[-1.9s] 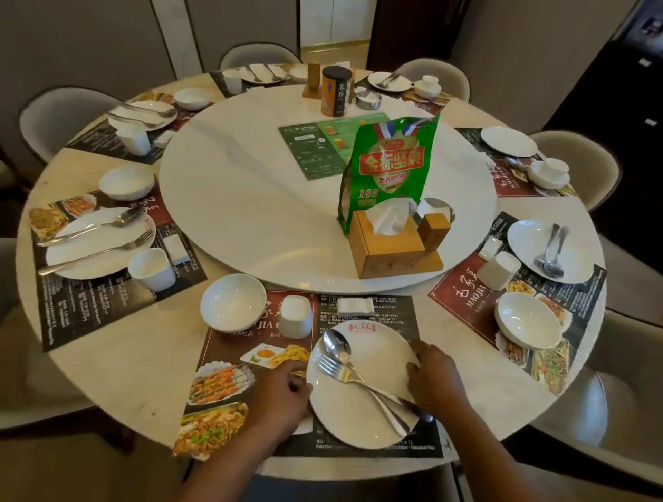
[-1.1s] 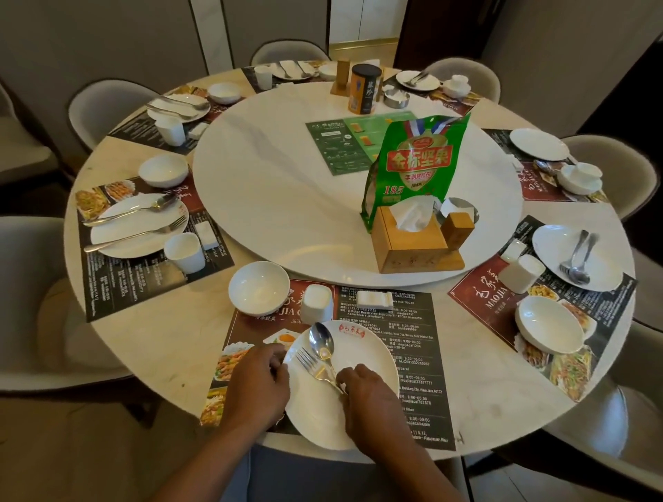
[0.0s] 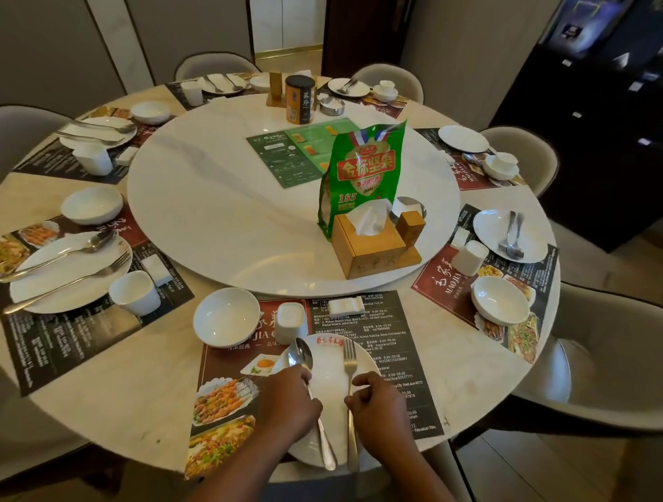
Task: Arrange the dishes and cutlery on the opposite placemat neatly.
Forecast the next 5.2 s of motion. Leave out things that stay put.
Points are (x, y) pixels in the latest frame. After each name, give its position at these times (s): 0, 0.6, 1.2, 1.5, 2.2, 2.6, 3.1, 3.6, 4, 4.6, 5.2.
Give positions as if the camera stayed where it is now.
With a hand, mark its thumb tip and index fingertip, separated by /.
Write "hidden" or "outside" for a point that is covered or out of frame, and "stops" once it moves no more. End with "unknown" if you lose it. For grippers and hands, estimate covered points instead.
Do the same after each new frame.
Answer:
metal spoon: (313, 398) (299, 398) (298, 395) (303, 386) stops
small white cup: (291, 322) (291, 322) (291, 322) (291, 322) (282, 320) (300, 301) (373, 302) (395, 309) stops
left hand: (320, 398)/(313, 373) (308, 397)/(313, 368) (308, 394)/(313, 364) (289, 375)/(287, 352) (270, 353)/(263, 328) (272, 310)/(276, 309) (376, 298)/(371, 294) (361, 328)/(357, 309) (365, 327)/(357, 304) (363, 327)/(355, 305) (319, 330)/(315, 315)
right hand: (349, 398)/(352, 382) (340, 398)/(346, 383) (343, 399)/(348, 381) (362, 388)/(367, 369) (276, 332)/(280, 297) (298, 311)/(308, 273) (366, 322)/(375, 279) (392, 329)/(396, 293) (391, 329)/(394, 291) (390, 331)/(394, 292) (407, 343)/(418, 309)

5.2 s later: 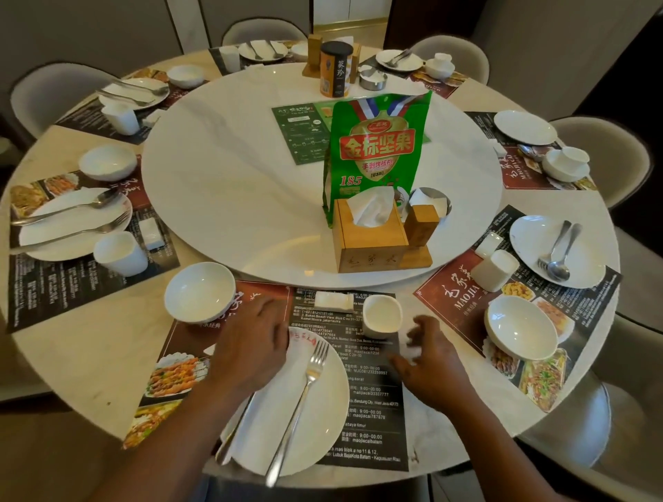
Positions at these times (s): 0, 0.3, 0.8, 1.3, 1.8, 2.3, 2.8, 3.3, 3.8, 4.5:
white plate with red logo: (282, 402) (282, 402) (282, 381) (280, 373) stops
metal spoon: (238, 419) (238, 419) (238, 419) (238, 419) (238, 419) (238, 419) (230, 374) (235, 374) (240, 373) (244, 371)
metal fork: (297, 409) (297, 409) (297, 409) (297, 409) (297, 409) (297, 409) (287, 382) (294, 381) stops
left hand: (285, 324)/(286, 306) (235, 361)/(239, 347) (223, 361)/(233, 341) (221, 359)/(231, 338) (222, 358)/(234, 340) (230, 361)/(237, 323) (256, 371)/(261, 340) (254, 374)/(260, 347) stops
right hand: (386, 357)/(410, 319) (346, 415)/(352, 391) (341, 384)/(346, 367) (342, 367)/(343, 355) (341, 368)/(344, 354) (335, 374)/(345, 344) (278, 375)/(293, 346) (286, 381)/(295, 349) stops

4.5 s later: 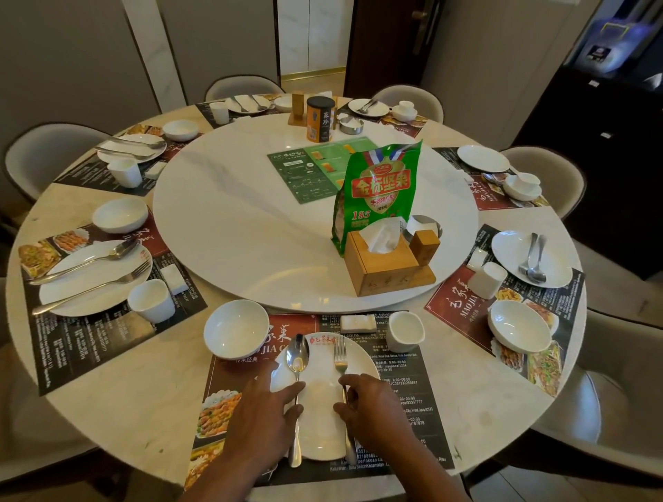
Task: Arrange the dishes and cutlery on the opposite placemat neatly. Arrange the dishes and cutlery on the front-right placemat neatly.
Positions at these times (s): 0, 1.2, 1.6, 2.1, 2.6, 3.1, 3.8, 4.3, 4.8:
white bowl: (519, 326) (519, 326) (519, 326) (519, 326) (493, 324) (456, 305) (459, 307) (469, 302) (469, 302)
white plate with red logo: (531, 259) (531, 259) (531, 259) (531, 259) (531, 259) (531, 259) (531, 259) (531, 259) (536, 273)
left hand: (302, 401)/(304, 376) (294, 400)/(287, 373) (440, 368)/(441, 353) (520, 346)/(496, 325) (482, 320)/(474, 306) (447, 307)/(438, 292) (452, 308)/(438, 297) (548, 293)/(535, 287) (555, 295)/(542, 283)
right hand: (332, 401)/(336, 370) (393, 399)/(392, 380) (527, 379)/(514, 370) (574, 346)/(563, 318) (512, 345)/(506, 306) (481, 320)/(471, 299) (510, 294)/(486, 257) (562, 244)/(556, 236) (571, 270)/(564, 250)

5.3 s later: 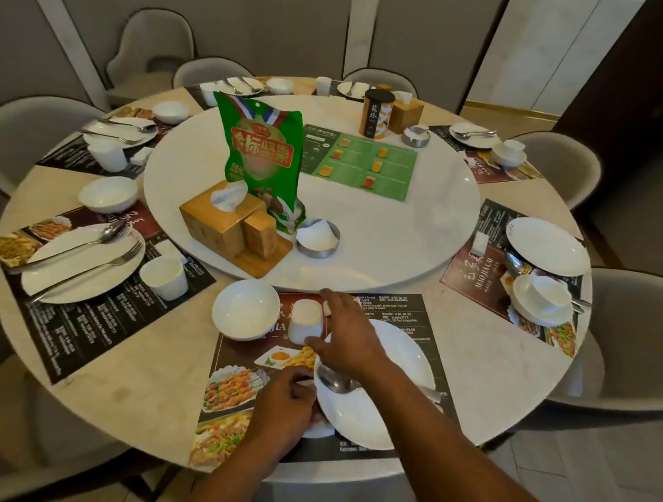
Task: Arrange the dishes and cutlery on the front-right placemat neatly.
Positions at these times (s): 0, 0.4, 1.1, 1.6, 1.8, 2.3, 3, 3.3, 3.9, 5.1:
white plate with red logo: (375, 384) (375, 385) (375, 385) (377, 385) (367, 388) (343, 390) (331, 389) (329, 391) (330, 390) (334, 390)
metal spoon: (357, 386) (357, 386) (357, 386) (357, 386) (357, 386) (357, 386) (357, 386) (357, 386) (357, 386) (321, 408)
metal fork: (427, 393) (427, 393) (427, 393) (427, 393) (427, 393) (427, 393) (427, 393) (427, 393) (332, 377) (370, 392)
small white cup: (306, 321) (316, 304) (410, 307) stops
left hand: (306, 380)/(313, 371) (305, 348)/(302, 331) (309, 373)/(307, 355) (339, 420)/(326, 389) (316, 413)/(316, 386) (289, 382)/(293, 354) (283, 376)/(288, 339) (281, 396)/(281, 363) (283, 409)/(278, 379) (322, 393)/(324, 387)
right hand: (304, 339)/(323, 288) (311, 319)/(324, 277) (402, 321)/(418, 289) (418, 350)/(423, 338) (418, 369)/(417, 355) (392, 415)/(400, 400) (372, 402)/(384, 383) (386, 376)/(386, 359) (345, 372)/(337, 359) (370, 378)/(365, 367)

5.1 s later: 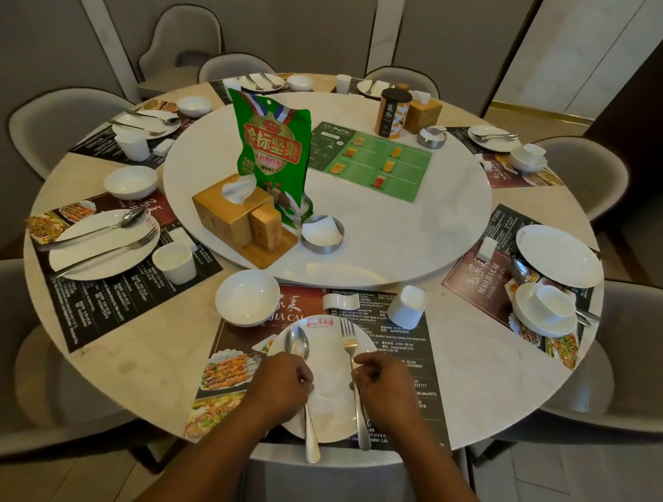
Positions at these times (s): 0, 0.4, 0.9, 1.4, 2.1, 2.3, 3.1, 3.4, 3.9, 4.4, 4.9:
metal spoon: (305, 391) (296, 385) (294, 385) (296, 385) (323, 391) stops
metal fork: (355, 383) (342, 385) (341, 383) (342, 383) (348, 384) stops
left hand: (312, 380)/(315, 375) (308, 376)/(306, 358) (308, 396)/(304, 355) (311, 404)/(306, 359) (284, 369)/(277, 342) (285, 366)/(280, 339) (299, 350)/(294, 320) (354, 319)/(349, 302) (396, 297)/(399, 308) (362, 309)/(356, 293) (336, 296)/(332, 296)
right hand: (359, 370)/(355, 360) (347, 371)/(344, 363) (333, 378)/(338, 352) (332, 382)/(336, 353) (381, 382)/(381, 359) (383, 381)/(385, 363) (393, 323)/(391, 281) (401, 306)/(418, 286) (406, 337)/(414, 295) (410, 340)/(414, 298) (416, 340)/(425, 294)

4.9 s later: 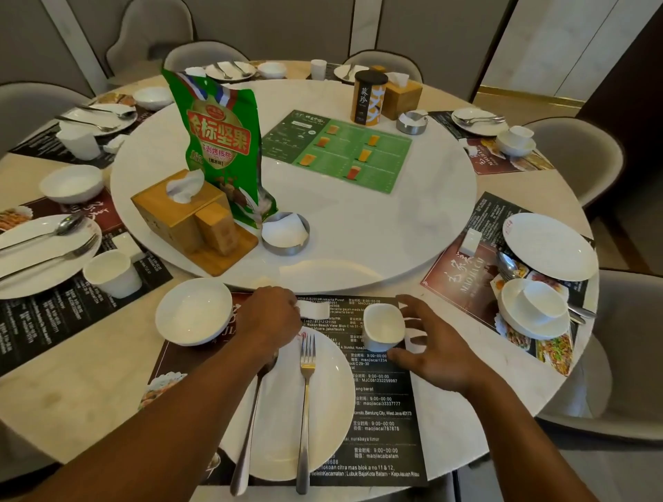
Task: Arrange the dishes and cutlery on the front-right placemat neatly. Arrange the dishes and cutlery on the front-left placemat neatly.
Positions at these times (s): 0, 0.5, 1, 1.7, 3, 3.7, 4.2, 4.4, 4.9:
white ceramic chopstick rest: (311, 309) (338, 308) stops
white bowl with cup inside: (535, 307) (535, 307) (535, 307) (535, 307) (535, 307) (535, 307) (534, 307) (532, 307) (469, 283)
left hand: (296, 304)/(294, 305) (331, 304)/(321, 308) (280, 313)/(273, 311) (215, 393)/(218, 384) (268, 390)/(262, 364) (557, 368)/(524, 329) (532, 297)/(518, 283) (533, 294)/(517, 281) (462, 284)/(450, 270)
right hand: (384, 354)/(394, 300) (381, 358)/(394, 307) (389, 371)/(396, 359) (344, 408)/(350, 382) (424, 427)/(416, 420) (647, 363)/(633, 333) (569, 343)/(539, 274) (559, 334)/(532, 273) (504, 304)/(472, 250)

